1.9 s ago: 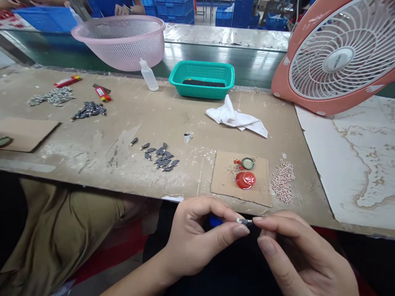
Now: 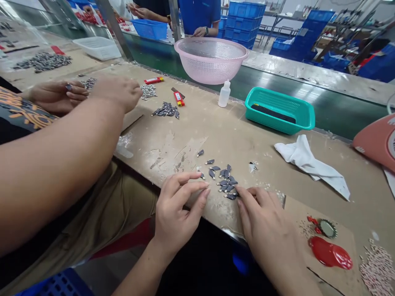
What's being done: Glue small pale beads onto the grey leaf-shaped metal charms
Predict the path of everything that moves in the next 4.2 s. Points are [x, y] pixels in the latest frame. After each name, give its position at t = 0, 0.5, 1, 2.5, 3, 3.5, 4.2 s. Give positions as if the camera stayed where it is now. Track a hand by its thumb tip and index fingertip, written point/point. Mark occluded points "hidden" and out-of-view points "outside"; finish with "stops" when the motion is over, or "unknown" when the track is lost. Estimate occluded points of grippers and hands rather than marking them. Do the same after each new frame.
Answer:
grey leaf-shaped charm: hidden [239, 219] [244, 220] [270, 255] [274, 264] [262, 253] [233, 197]
left hand: [203, 189]/[207, 186] [239, 227]/[243, 213] [242, 211]/[245, 216] [278, 251]/[262, 250] [284, 268]/[262, 265] [268, 259]/[251, 260] [219, 202]/[219, 209]
right hand: [241, 201]/[237, 190] [246, 224]/[238, 215] [257, 234]/[253, 222] unknown

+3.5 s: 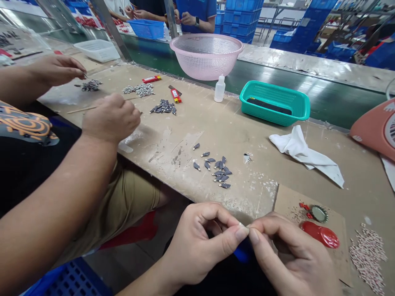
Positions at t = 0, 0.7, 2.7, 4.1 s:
grey leaf-shaped charm: [248, 233] [226, 186] hidden hidden
left hand: [252, 236]/[238, 239] [209, 189]/[210, 196] [275, 253]/[283, 251] [228, 196]/[226, 204]
right hand: [247, 223]/[246, 245] [231, 192]/[229, 193] unknown

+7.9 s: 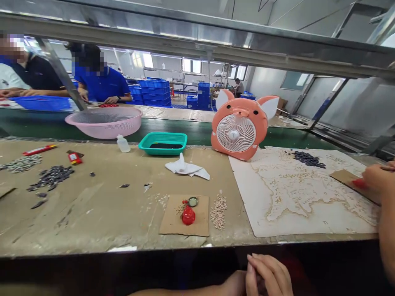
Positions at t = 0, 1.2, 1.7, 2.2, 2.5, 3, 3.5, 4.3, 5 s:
small pale bead: hidden hidden hidden hidden hidden hidden hidden [192, 223] [200, 217]
right hand: [255, 263]/[249, 260] [230, 222]/[227, 218] [228, 222]/[229, 223] [228, 221]/[229, 223] [229, 219]/[231, 222] [206, 243]/[203, 249] [193, 249]/[191, 253] [194, 225]/[194, 224] [200, 217]/[201, 219]

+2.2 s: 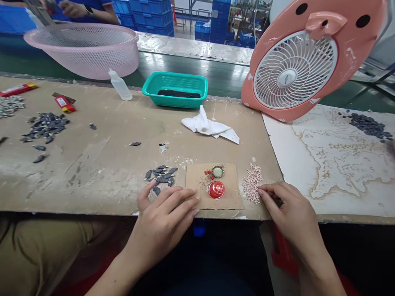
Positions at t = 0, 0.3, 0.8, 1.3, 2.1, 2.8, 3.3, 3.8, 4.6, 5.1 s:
grey leaf-shaped charm: hidden hidden hidden hidden hidden [151, 213] [180, 232] [192, 236] [195, 233] [198, 230]
small pale bead: hidden hidden hidden hidden [223, 194] [239, 192] [248, 205] [234, 233] [225, 228] [224, 225]
left hand: [193, 204]/[200, 203] [195, 207]/[206, 208] [256, 235]/[245, 243] [228, 230]/[223, 240] [153, 197]/[152, 202] [170, 212]/[172, 210] [207, 230]/[213, 230] [223, 238]/[215, 232] [223, 240]/[220, 230] [223, 236]/[221, 229]
right hand: [261, 191]/[259, 191] [264, 190]/[263, 192] [257, 230]/[252, 236] [234, 231]/[233, 236] [226, 197]/[226, 196] [239, 192]/[240, 195] [248, 200]/[246, 211] [237, 232]/[234, 238] [227, 225]/[226, 234] [227, 224]/[225, 232]

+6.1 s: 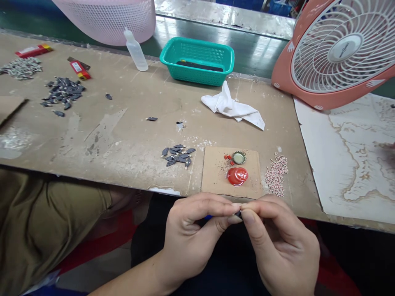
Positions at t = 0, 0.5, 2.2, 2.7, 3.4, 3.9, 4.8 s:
grey leaf-shaped charm: [239, 215] [240, 222] hidden [132, 143] stops
grey leaf-shaped charm: hidden hidden hidden hidden hidden [174, 162] [215, 203]
small pale bead: hidden hidden hidden hidden [251, 205] [242, 181] [266, 194]
left hand: [243, 216]/[251, 217] [240, 221]/[248, 222] [150, 160]/[144, 139] [263, 233]/[257, 239] [195, 183]/[198, 186] [167, 168]/[168, 169] [218, 207]/[217, 203]
right hand: [245, 211]/[242, 217] [252, 224]/[247, 227] [294, 187]/[291, 188] [264, 232]/[260, 238] [255, 206]/[252, 208] [248, 181]/[246, 179] [269, 190]/[262, 194]

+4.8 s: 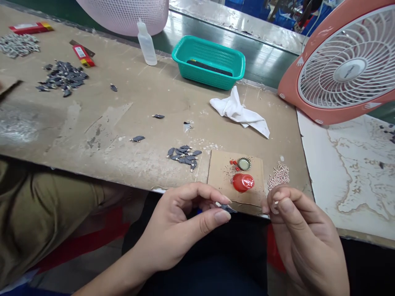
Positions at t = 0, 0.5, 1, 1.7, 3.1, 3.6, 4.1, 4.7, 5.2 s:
grey leaf-shaped charm: [226, 209] [230, 208] [232, 207] [248, 221] [242, 223] [243, 226] [242, 231] [241, 227] [143, 136]
small pale bead: [276, 202] [250, 188] [266, 196] [256, 221] hidden [245, 223] hidden hidden hidden
left hand: [229, 213]/[229, 209] [231, 213]/[232, 208] [233, 214]/[234, 206] [253, 228]/[256, 221] [242, 222]/[251, 232] [243, 226]/[251, 232] [240, 225]/[243, 238] [235, 222]/[242, 232] [139, 140]/[141, 131]
right hand: [279, 199]/[272, 202] [257, 189]/[254, 185] [268, 194]/[265, 191] [258, 218]/[258, 223] [246, 219]/[240, 224] [247, 225]/[246, 225] [248, 231]/[247, 236] [252, 228]/[247, 227] [289, 188]/[285, 185]

